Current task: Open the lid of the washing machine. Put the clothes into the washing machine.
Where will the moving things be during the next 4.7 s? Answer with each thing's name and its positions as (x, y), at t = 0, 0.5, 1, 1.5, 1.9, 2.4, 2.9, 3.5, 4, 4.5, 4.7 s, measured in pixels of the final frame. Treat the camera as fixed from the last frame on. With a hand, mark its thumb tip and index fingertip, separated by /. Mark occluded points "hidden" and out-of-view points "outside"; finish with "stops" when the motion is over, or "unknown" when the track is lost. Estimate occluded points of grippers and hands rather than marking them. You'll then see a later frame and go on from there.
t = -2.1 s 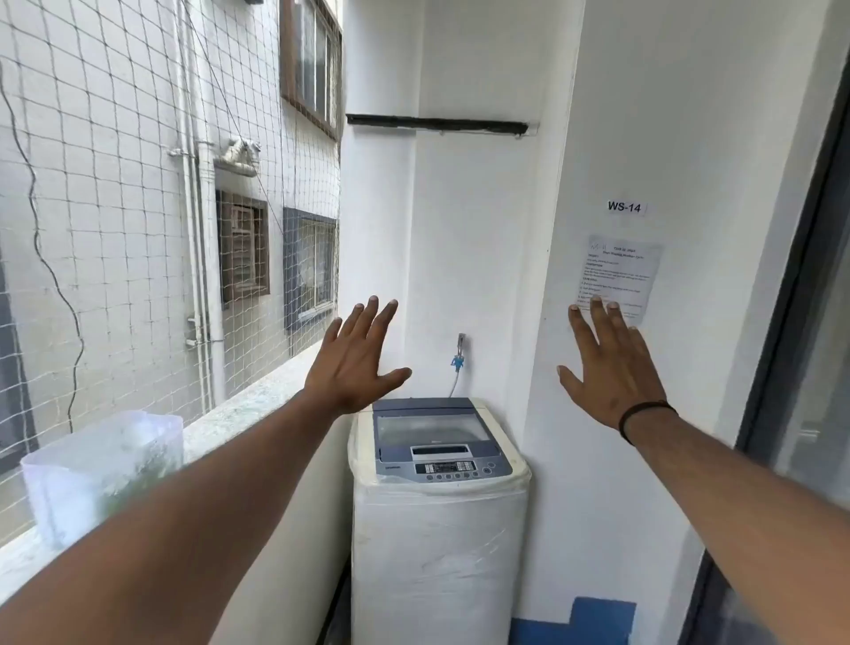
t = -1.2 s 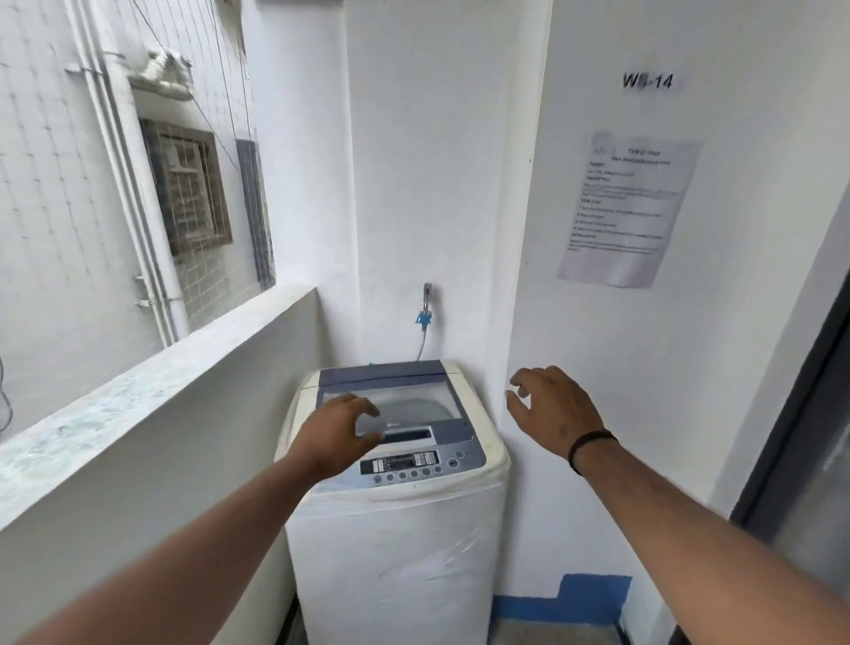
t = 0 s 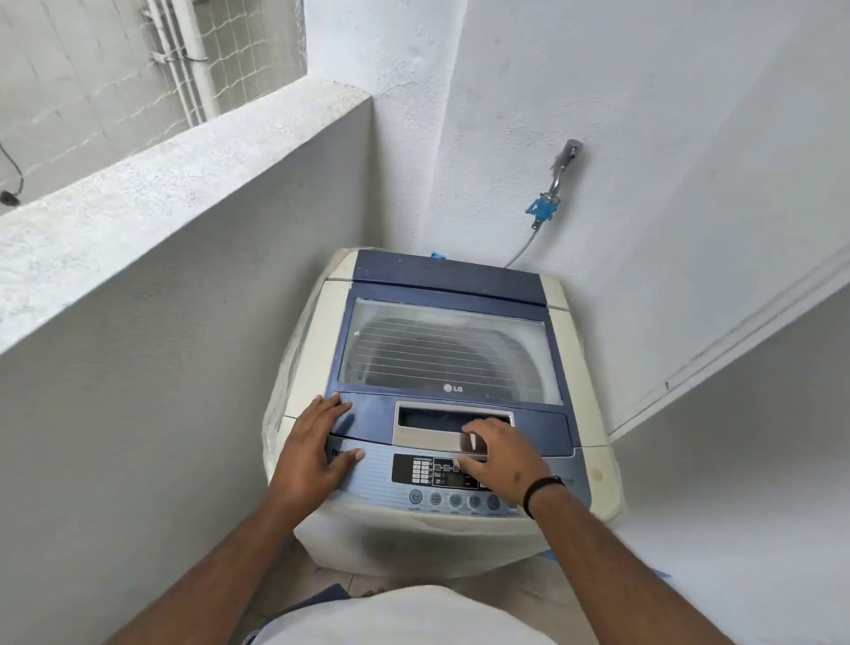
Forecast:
washing machine lid: (449, 362) (448, 353) (454, 311) (472, 241) (461, 205) (460, 208) (463, 208) (455, 218) stops
left hand: (361, 454)/(348, 405) (337, 436)/(321, 393) (329, 336)/(324, 320) (345, 201)/(340, 193) (351, 179)/(291, 142) (359, 234)/(345, 212) (360, 265)/(342, 219) (452, 368)/(451, 342) (466, 439)/(435, 457) (453, 434)/(421, 455) (463, 445)/(459, 456)
right hand: (457, 458)/(464, 438) (453, 447)/(467, 437) (517, 367)/(556, 340) (567, 260)/(614, 218) (565, 210)/(626, 171) (544, 270)/(573, 238) (535, 284)/(567, 248) (513, 375)/(517, 366) (504, 426)/(520, 463) (491, 438)/(505, 466) (507, 463)/(506, 460)

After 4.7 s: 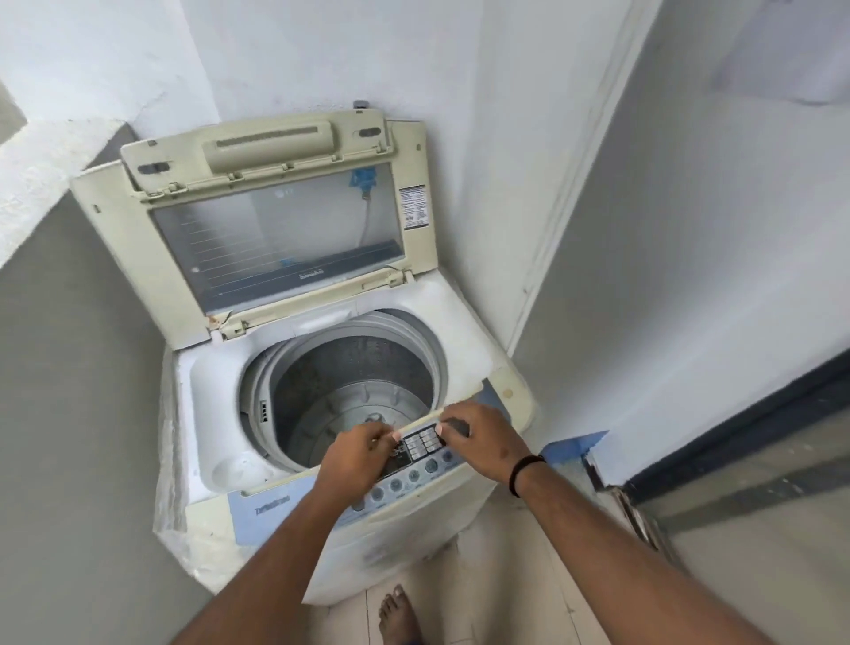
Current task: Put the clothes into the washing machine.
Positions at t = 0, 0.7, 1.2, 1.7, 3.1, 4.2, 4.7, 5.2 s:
left hand: (395, 432)/(396, 442) outside outside outside outside unknown
right hand: (439, 427)/(439, 425) outside outside outside outside outside unknown

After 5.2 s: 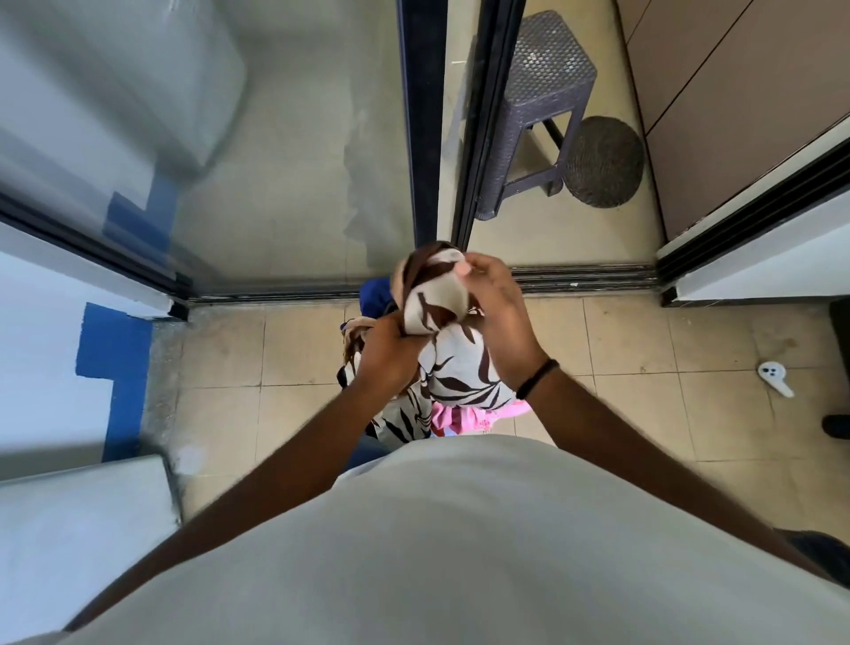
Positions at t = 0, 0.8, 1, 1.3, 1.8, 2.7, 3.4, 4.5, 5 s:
brown and white leaf-patterned cloth: (438, 339) (423, 336) (431, 356) (423, 332) (429, 307) (383, 320) (391, 284) (452, 310) (422, 343)
left hand: (430, 331)/(433, 330) (445, 371)/(392, 293) (428, 334)/(433, 344) (404, 282)/(415, 289) (444, 331)/(404, 239) (329, 271)/(361, 280) (383, 271)/(371, 257) (411, 268)/(419, 296) unknown
right hand: (452, 273)/(459, 261) (427, 318)/(428, 306) (413, 287)/(420, 271) (423, 391)/(464, 288) (467, 295)/(464, 309) (398, 344)/(400, 303) (382, 258)/(407, 284) (399, 335)/(400, 260) unknown

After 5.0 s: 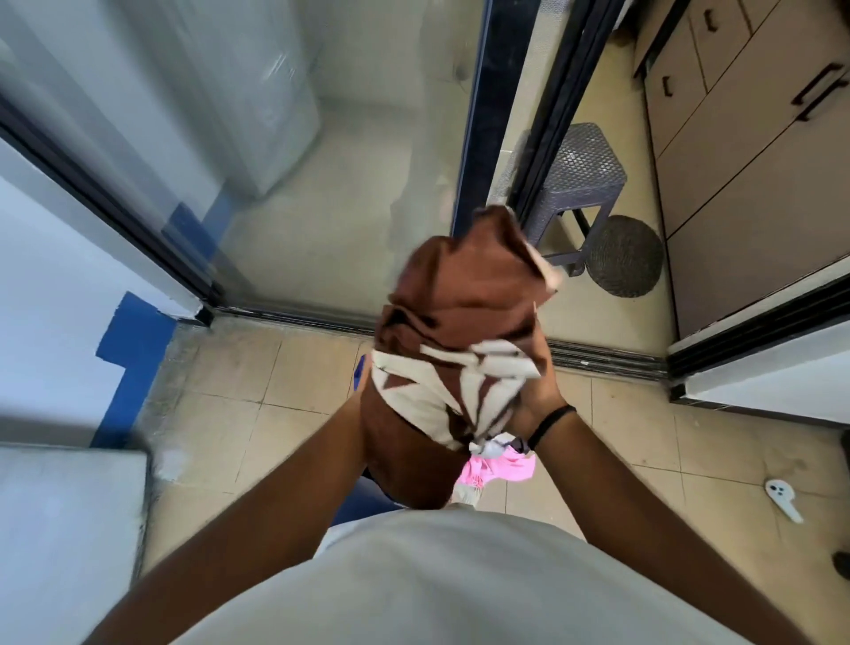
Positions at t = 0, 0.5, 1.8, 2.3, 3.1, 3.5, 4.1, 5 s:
brown and white leaf-patterned cloth: (443, 371) (412, 395) outside outside outside outside outside outside

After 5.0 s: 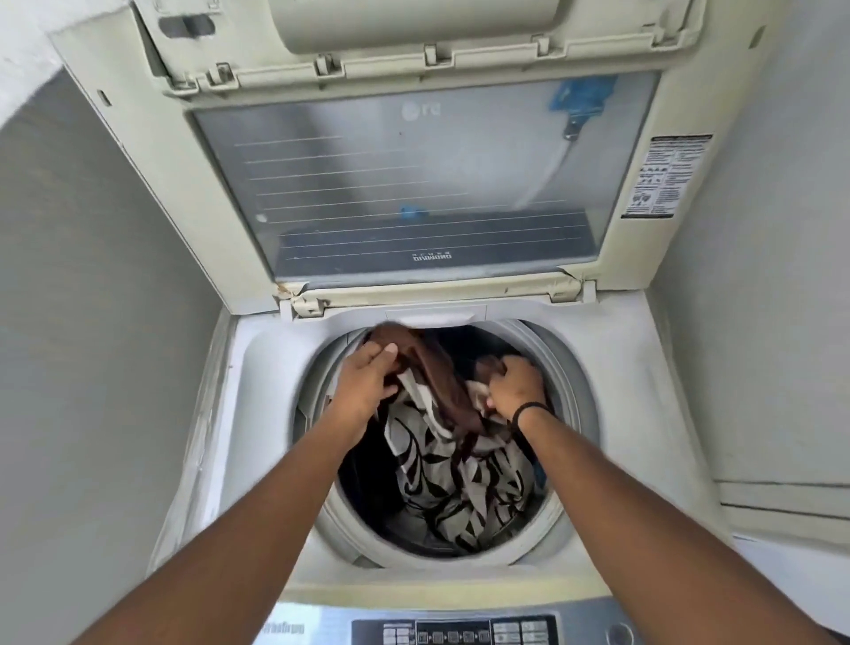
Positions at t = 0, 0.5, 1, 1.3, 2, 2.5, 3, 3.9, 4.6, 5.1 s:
brown and white leaf-patterned cloth: (449, 439) (446, 445) (430, 454) (430, 454) (430, 454) hidden hidden hidden hidden hidden
left hand: (393, 349)/(402, 355) (402, 424)/(390, 407) (413, 479)/(418, 462) (416, 504)/(425, 485) outside outside outside outside outside outside
right hand: (499, 376)/(490, 381) (472, 416)/(478, 374) (530, 459)/(523, 448) (566, 562)/(553, 555) outside unknown

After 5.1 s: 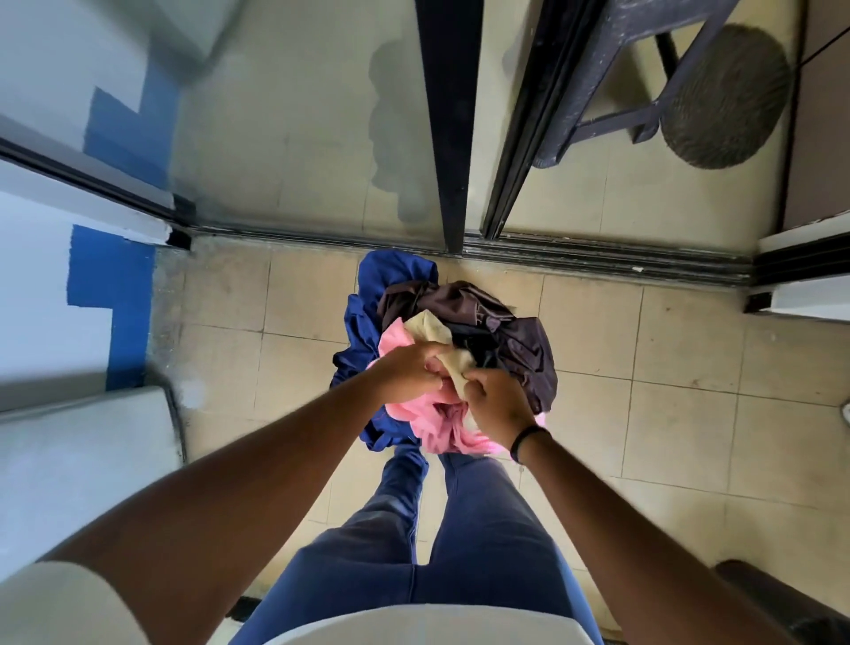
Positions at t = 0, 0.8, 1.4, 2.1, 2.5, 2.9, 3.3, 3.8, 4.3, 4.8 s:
beige towel: (449, 362) (467, 411) (424, 370) (332, 452) (214, 514) (212, 442) (197, 417) (355, 555) outside outside
pink garment: (425, 406) (401, 453) (401, 453) (401, 453) (401, 453) (401, 453) (401, 453) (401, 453) (401, 453) hidden
left hand: (434, 381)/(450, 347) (404, 378)/(399, 368) (340, 340)/(300, 336) (241, 428)/(146, 292) (135, 460)/(132, 336) outside outside (119, 522)/(114, 488) outside unknown
right hand: (470, 385)/(468, 407) (522, 408)/(499, 403) (597, 333)/(596, 310) (324, 384)/(263, 361) (290, 403)/(161, 354) (378, 361)/(375, 342) (338, 363)/(325, 359) (28, 548)/(9, 459) outside outside

